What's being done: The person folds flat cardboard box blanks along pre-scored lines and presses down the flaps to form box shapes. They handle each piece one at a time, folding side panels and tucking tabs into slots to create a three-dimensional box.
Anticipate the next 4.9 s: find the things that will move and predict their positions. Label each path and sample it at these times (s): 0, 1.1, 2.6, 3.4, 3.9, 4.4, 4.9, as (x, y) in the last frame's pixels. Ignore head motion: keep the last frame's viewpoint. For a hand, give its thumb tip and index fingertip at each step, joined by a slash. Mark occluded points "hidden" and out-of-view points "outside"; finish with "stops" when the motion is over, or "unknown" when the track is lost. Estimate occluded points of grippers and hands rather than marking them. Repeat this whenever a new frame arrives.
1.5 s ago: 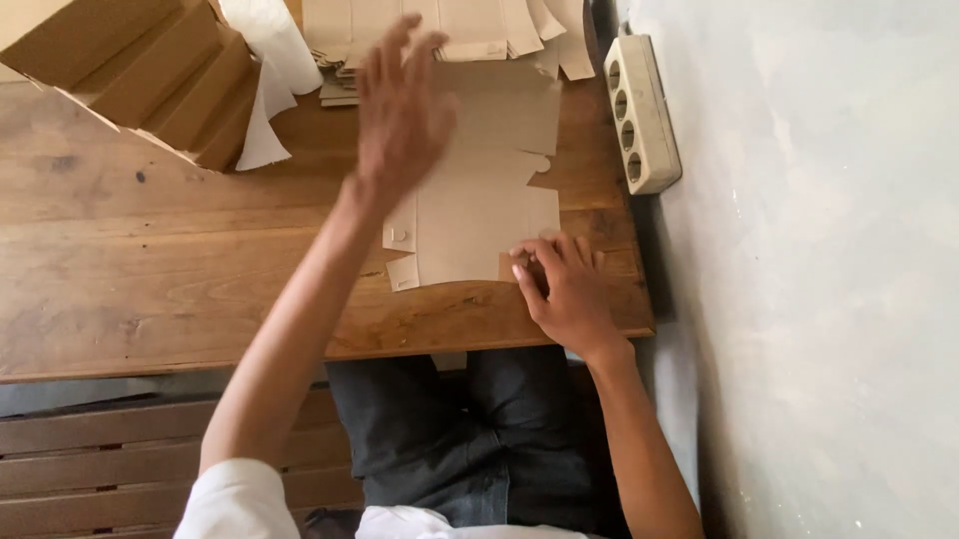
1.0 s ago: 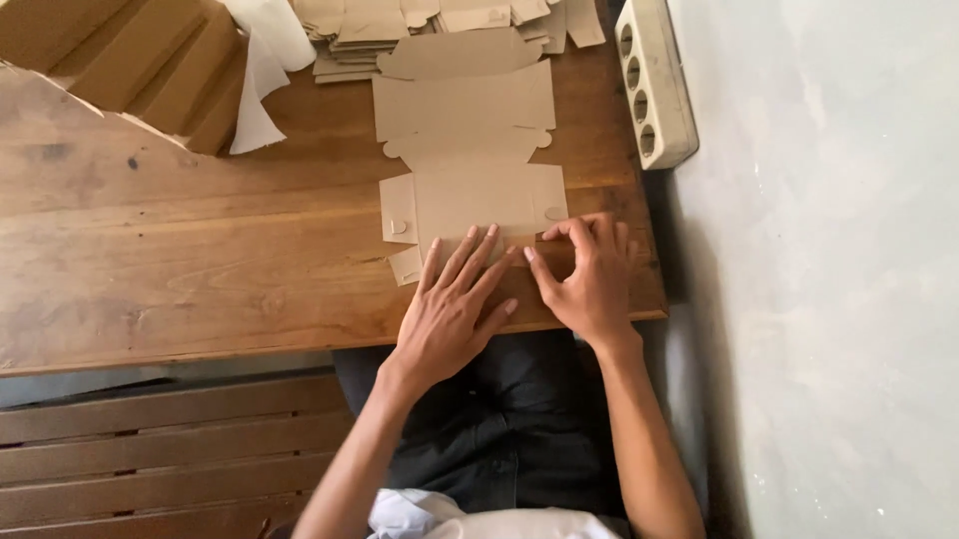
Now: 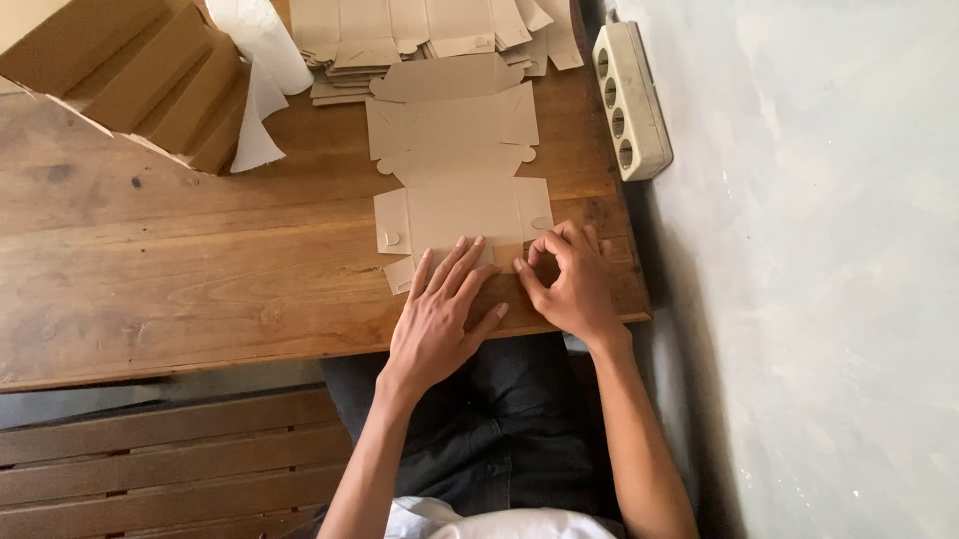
right hand: (518, 265)/(536, 268) (519, 267)/(530, 257) (518, 272)/(527, 256) (513, 241)/(537, 239) (515, 256)/(531, 254) stops

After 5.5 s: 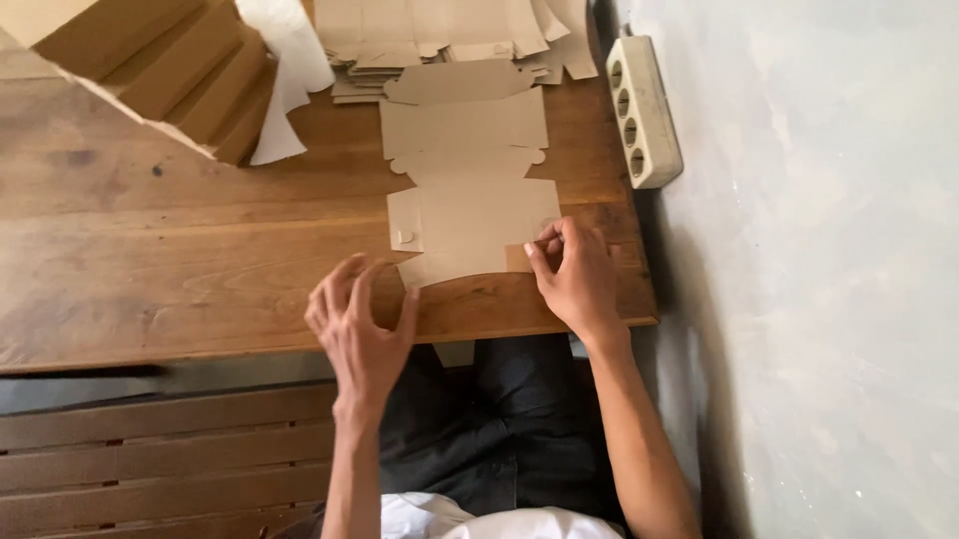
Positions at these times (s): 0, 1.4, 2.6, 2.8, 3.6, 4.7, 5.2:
left hand: (419, 288)/(393, 267) (425, 272)/(402, 233) (430, 281)/(405, 242) (432, 284)/(403, 246) (430, 279)/(397, 240) (430, 283)/(401, 241) (424, 263)/(401, 220)
right hand: (527, 251)/(543, 244) (445, 262)/(491, 245) (453, 272)/(469, 276) stops

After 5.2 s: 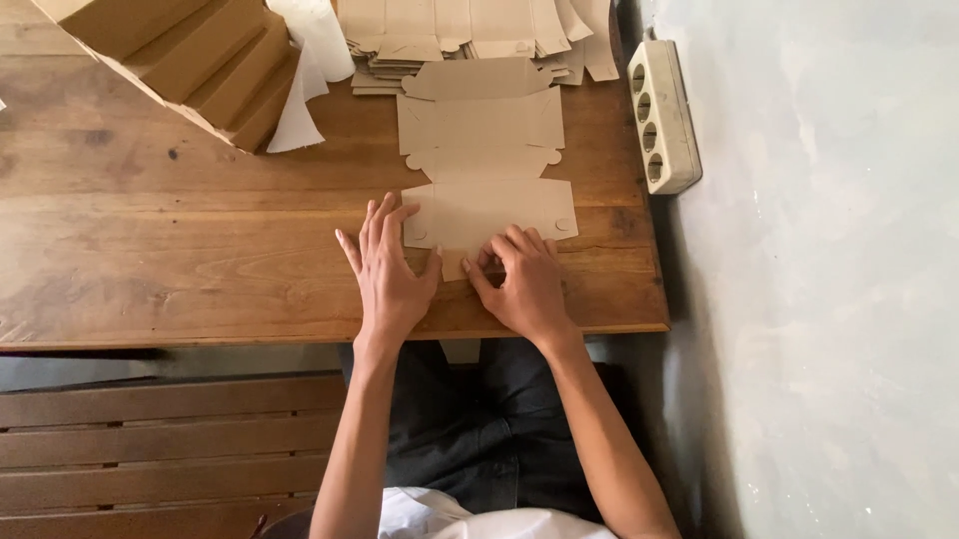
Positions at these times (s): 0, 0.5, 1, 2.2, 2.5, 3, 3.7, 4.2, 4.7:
flat brown cardboard box blank: (484, 172) (482, 171) (488, 176) (484, 167) (489, 171) (482, 198) stops
left hand: (439, 256)/(418, 211) (443, 277)/(431, 239) (432, 286)/(442, 251) (545, 296)/(528, 230) (548, 304)/(529, 246) (533, 344)/(525, 272) (519, 341)/(522, 276) (519, 343)/(521, 280) (519, 342)/(519, 283)
right hand: (465, 265)/(483, 270) (467, 266)/(482, 269) (567, 275)/(535, 247) (552, 255)/(534, 237) (562, 244)/(566, 245) (540, 278)/(559, 282) (532, 247)/(561, 270) (544, 276)/(562, 286) (535, 254)/(555, 267)

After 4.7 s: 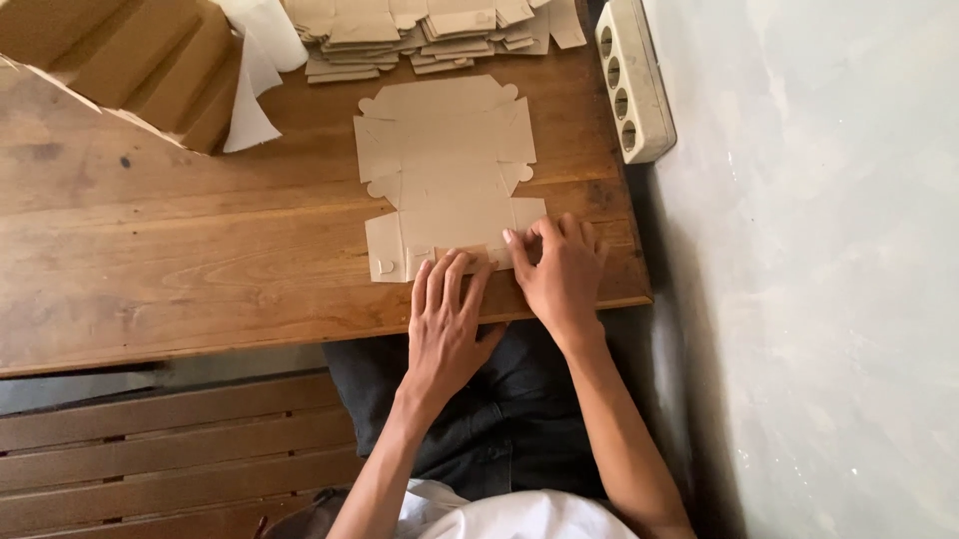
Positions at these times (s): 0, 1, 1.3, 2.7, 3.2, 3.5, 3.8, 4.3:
right hand: (508, 236)/(529, 248) (509, 246)/(534, 259) (502, 228)/(533, 254) (502, 236)/(533, 249) (505, 257)/(525, 258) (502, 244)/(529, 252) (503, 234)/(531, 249) (511, 266)/(526, 264)

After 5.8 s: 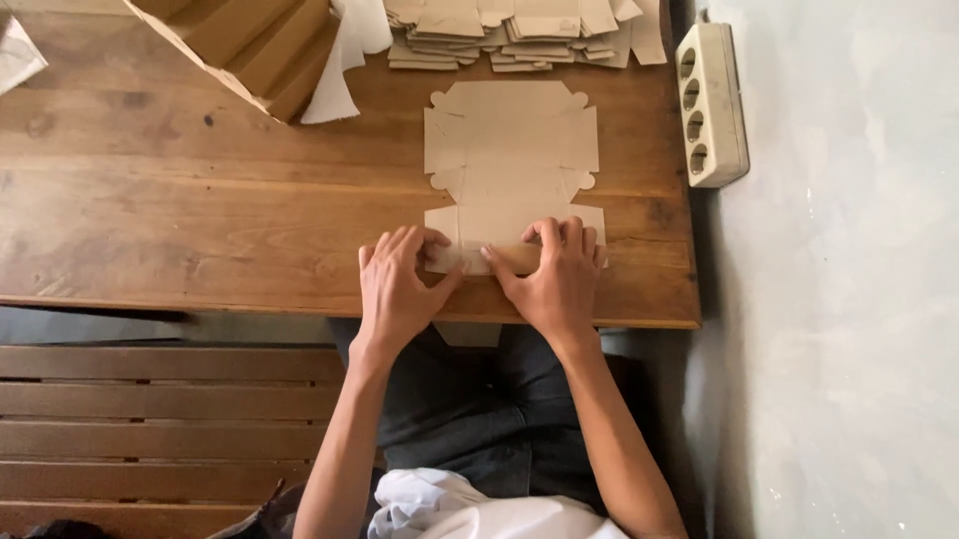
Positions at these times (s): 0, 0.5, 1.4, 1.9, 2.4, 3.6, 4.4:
left hand: (461, 271)/(444, 250) (460, 259)/(449, 242) (460, 263)/(452, 241) (460, 270)/(453, 245) (459, 265)/(455, 238) (459, 273)/(452, 248) (463, 283)/(469, 264)
right hand: (486, 252)/(531, 245) (486, 259)/(516, 250) (489, 259)/(517, 250) (488, 257)/(517, 250) (489, 259)/(516, 250) (490, 259)/(515, 250) (595, 272)/(582, 251)

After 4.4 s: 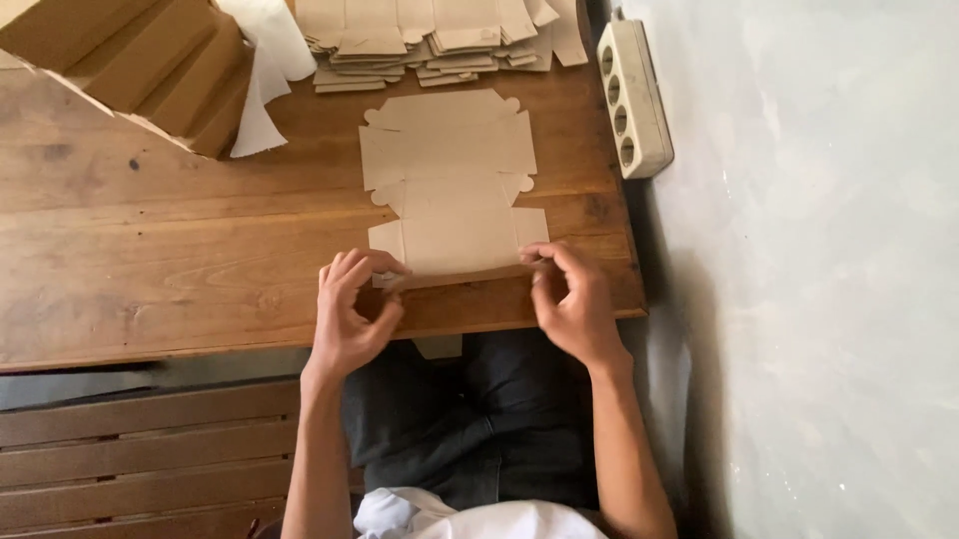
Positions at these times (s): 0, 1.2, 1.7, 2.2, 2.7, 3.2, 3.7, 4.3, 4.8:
flat brown cardboard box blank: (453, 190) (455, 202) (460, 214) stops
left hand: (404, 301)/(407, 282) (475, 305)/(505, 229) (515, 325)/(517, 266) (523, 332)/(512, 269) (523, 333)/(506, 274) (523, 339)/(506, 268) (512, 339)/(496, 257) (516, 336)/(508, 272) (514, 334)/(506, 272)
right hand: (535, 273)/(518, 255) (523, 260)/(523, 263) (524, 279)/(539, 275) (518, 278)/(543, 276) (515, 222)/(542, 232) (515, 248)/(538, 250) (514, 261)/(518, 214) (520, 281)/(508, 230) (522, 250)/(530, 242)

